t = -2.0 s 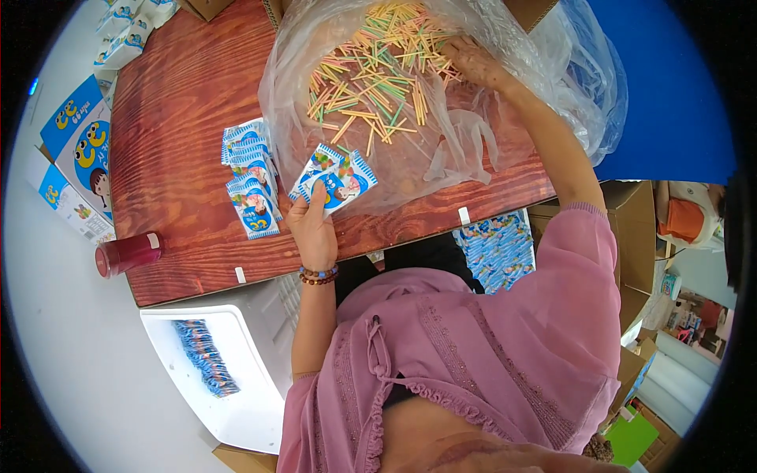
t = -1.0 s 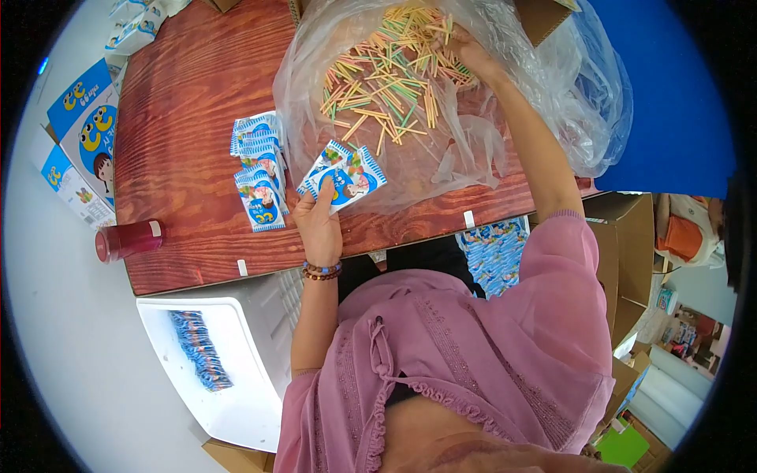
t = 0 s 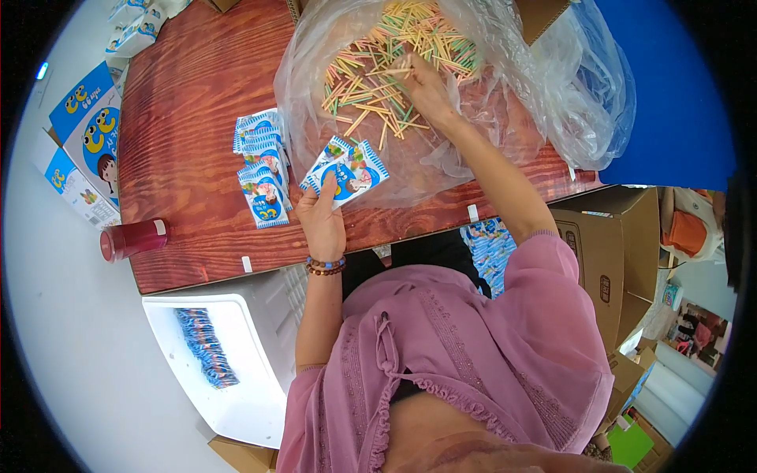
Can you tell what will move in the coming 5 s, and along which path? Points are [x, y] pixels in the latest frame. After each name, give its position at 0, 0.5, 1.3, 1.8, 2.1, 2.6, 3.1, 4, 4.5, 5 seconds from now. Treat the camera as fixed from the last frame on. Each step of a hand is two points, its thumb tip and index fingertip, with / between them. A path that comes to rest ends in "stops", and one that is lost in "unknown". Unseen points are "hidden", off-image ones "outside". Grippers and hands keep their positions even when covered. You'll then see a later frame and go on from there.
pair of blue and white candy packets: [345, 171] [347, 172] [337, 162] [335, 161] [333, 159] [319, 157] [310, 148] [263, 203] stops
pair of blue and white candy packets: hidden hidden hidden hidden hidden hidden hidden [329, 176] [336, 165] [339, 163]
bunch of colorful candy sticks: [400, 71] [406, 72] [391, 113] [376, 127] [361, 126] hidden hidden hidden hidden hidden
left hand: [329, 178]/[330, 171] [329, 177]/[332, 171] [319, 168]/[329, 161] [318, 167]/[331, 158] [313, 163]/[325, 152] [300, 167]/[312, 145] [287, 168]/[303, 142] [282, 217]/[249, 210] [287, 209]/[255, 199] [323, 171]/[316, 168]
right hand: [401, 71]/[401, 66] [405, 72]/[406, 67] [400, 92]/[378, 88] [378, 117]/[362, 111] [359, 126]/[339, 119] [364, 123]/[338, 103] [338, 146]/[329, 137] [325, 153]/[323, 142] [346, 136]/[348, 130] [352, 136]/[346, 130]

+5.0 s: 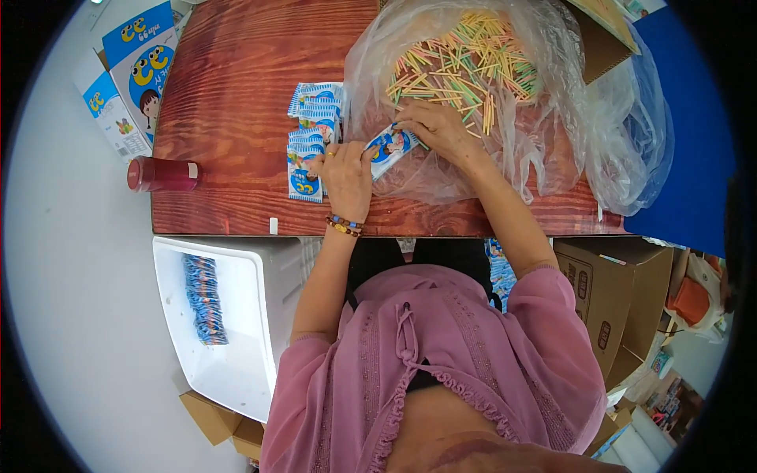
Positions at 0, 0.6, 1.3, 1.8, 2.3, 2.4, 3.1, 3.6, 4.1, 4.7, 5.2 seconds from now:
left hand: [371, 153]/[365, 149] [369, 142]/[360, 130] [351, 145]/[360, 146] [371, 144]/[378, 143] [374, 148]/[383, 146] [376, 146]/[386, 144] [377, 150]/[385, 146] stops
right hand: [406, 126]/[401, 119] [401, 128]/[393, 123] [418, 137]/[412, 131] [428, 152]/[423, 145] [523, 68]/[520, 58] [529, 73]/[526, 63] [534, 80]/[525, 67] [522, 71]/[518, 54] [524, 76]/[520, 57] [514, 66]/[511, 58] [500, 73]/[503, 69]

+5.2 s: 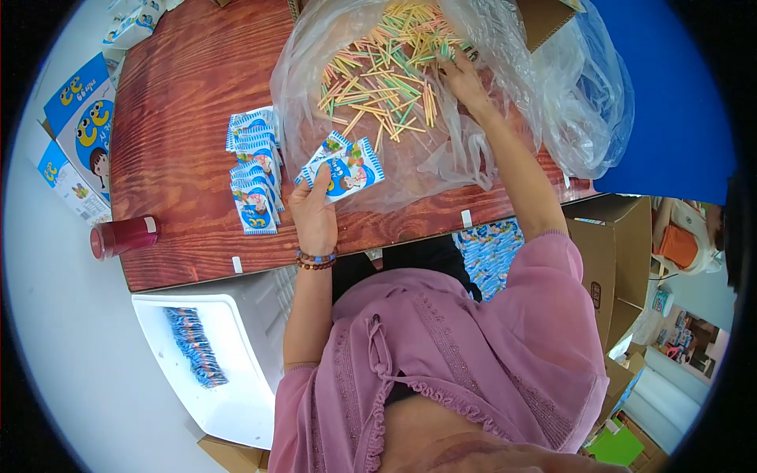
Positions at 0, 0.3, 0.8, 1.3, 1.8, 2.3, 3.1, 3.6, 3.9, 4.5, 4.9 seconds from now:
pair of blue and white candy packets: [341, 167] [339, 167] [340, 167] [341, 165] [333, 157] [331, 161] [330, 164] [328, 160] [328, 159] [322, 164] [294, 188]
bunch of mostly green candy sticks: [450, 51] [446, 42] [400, 73] [395, 81] [397, 109] [379, 129] hidden hidden hidden hidden hidden
yellow candy stick: hidden hidden hidden hidden hidden hidden hidden [362, 94] [348, 125] hidden hidden
left hand: [322, 170]/[327, 163] [321, 170]/[326, 163] [322, 170]/[326, 162] [321, 170]/[327, 162] [306, 161]/[321, 161] [310, 166]/[321, 159] [303, 170]/[320, 162] [301, 170]/[315, 161] [302, 169]/[316, 155] [297, 173]/[312, 154] [296, 194]/[290, 179]
right hand: [438, 58]/[441, 53] [441, 48]/[430, 43] [400, 77]/[394, 62] [386, 88]/[382, 83] [410, 92]/[390, 84] [384, 117]/[369, 108] [371, 74]/[365, 68] [368, 85]/[364, 78] [369, 106]/[366, 100] [351, 166]/[345, 159] [308, 188]/[305, 184]

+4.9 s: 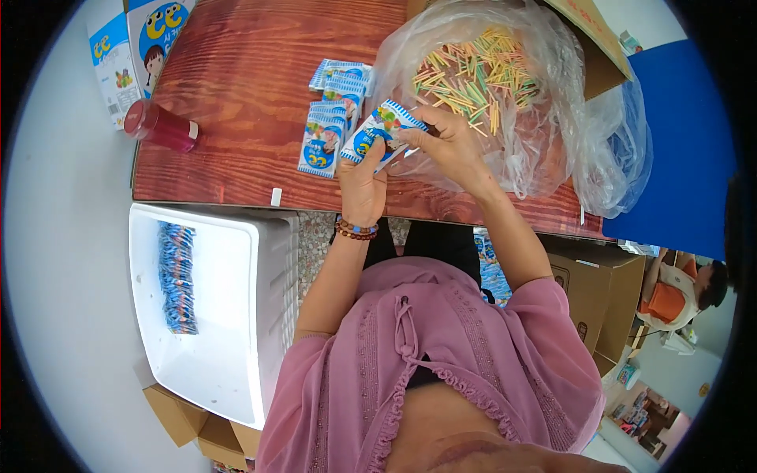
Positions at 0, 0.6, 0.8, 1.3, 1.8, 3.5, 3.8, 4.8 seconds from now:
pair of blue and white candy packets: [382, 134] [298, 158] [302, 164] [308, 169] [344, 169] [456, 244] [431, 203] [315, 155]
pair of blue and white candy packets: hidden [343, 141] [343, 141] [343, 141] hidden hidden hidden [397, 140]
pale orange candy stick: [340, 181] [340, 181] [345, 175] [326, 146] hidden hidden hidden hidden
left hand: [378, 142]/[376, 127] [279, 164]/[291, 152] [282, 169]/[294, 157] [288, 170]/[302, 162] [326, 160]/[332, 144] [453, 223]/[461, 195] [423, 206]/[426, 196] [333, 163]/[292, 143]
right hand: [401, 135]/[397, 132] [354, 178]/[360, 170] [355, 175]/[361, 169] [355, 139]/[358, 135] [382, 173]/[386, 162] [475, 250]/[484, 237] [455, 204]/[458, 186] [409, 122]/[414, 112]

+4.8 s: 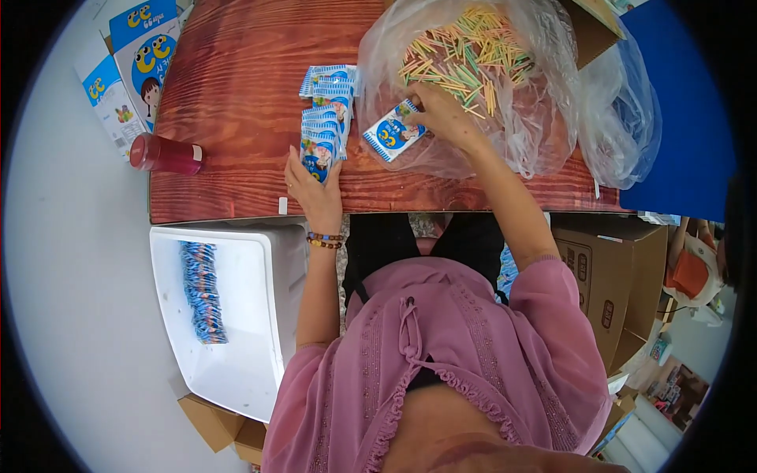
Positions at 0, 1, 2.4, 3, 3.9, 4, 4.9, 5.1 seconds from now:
pair of blue and white candy packets: [395, 130] [397, 134] [405, 131] [403, 143] stops
bunch of yellow, pink and green candy sticks: hidden hidden hidden [460, 75] [445, 72] [444, 81] [416, 68] [440, 59]
left hand: [336, 163]/[292, 149] [380, 131]/[369, 119] [380, 128]/[391, 126] [391, 149]/[398, 145] stops
right hand: [408, 110]/[411, 99] [412, 106]/[410, 101] [426, 151]/[414, 134] [466, 81]/[471, 77] [449, 92]/[450, 84] [450, 90]/[452, 84] [427, 78]/[426, 69] [439, 69]/[438, 60]

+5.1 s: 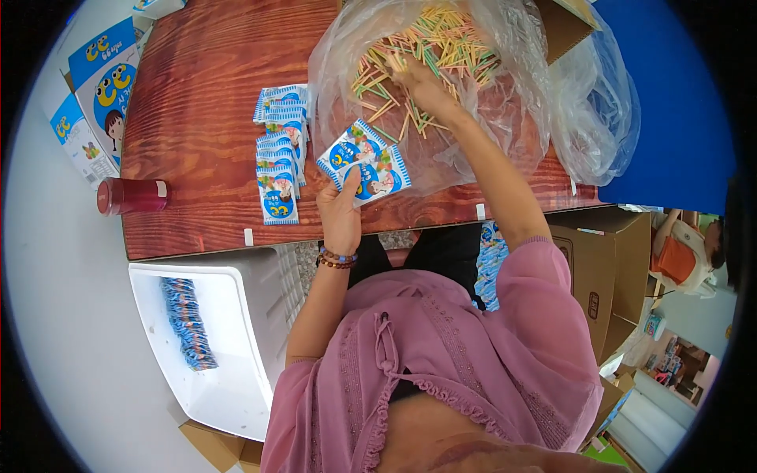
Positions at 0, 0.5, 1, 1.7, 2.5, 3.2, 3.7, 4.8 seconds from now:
pair of blue and white candy packets: [363, 162] [358, 163] [358, 153] [355, 157] [324, 154] [275, 200] stops
bunch of yellow, pink and green candy sticks: [396, 65] [401, 92] [430, 105] [404, 131] hidden hidden hidden hidden
left hand: [353, 173]/[359, 169] [343, 171]/[349, 166] [335, 156]/[346, 150] [328, 159]/[340, 147] [299, 165]/[309, 139] [285, 215]/[259, 207] [293, 213]/[261, 205] [341, 144]/[335, 137]
right hand: [396, 77]/[395, 67] [395, 99]/[395, 91] [437, 94]/[425, 86] [401, 127]/[390, 124] [347, 157]/[344, 128] [284, 179]/[282, 172] [365, 131]/[366, 123] [374, 127]/[371, 124]

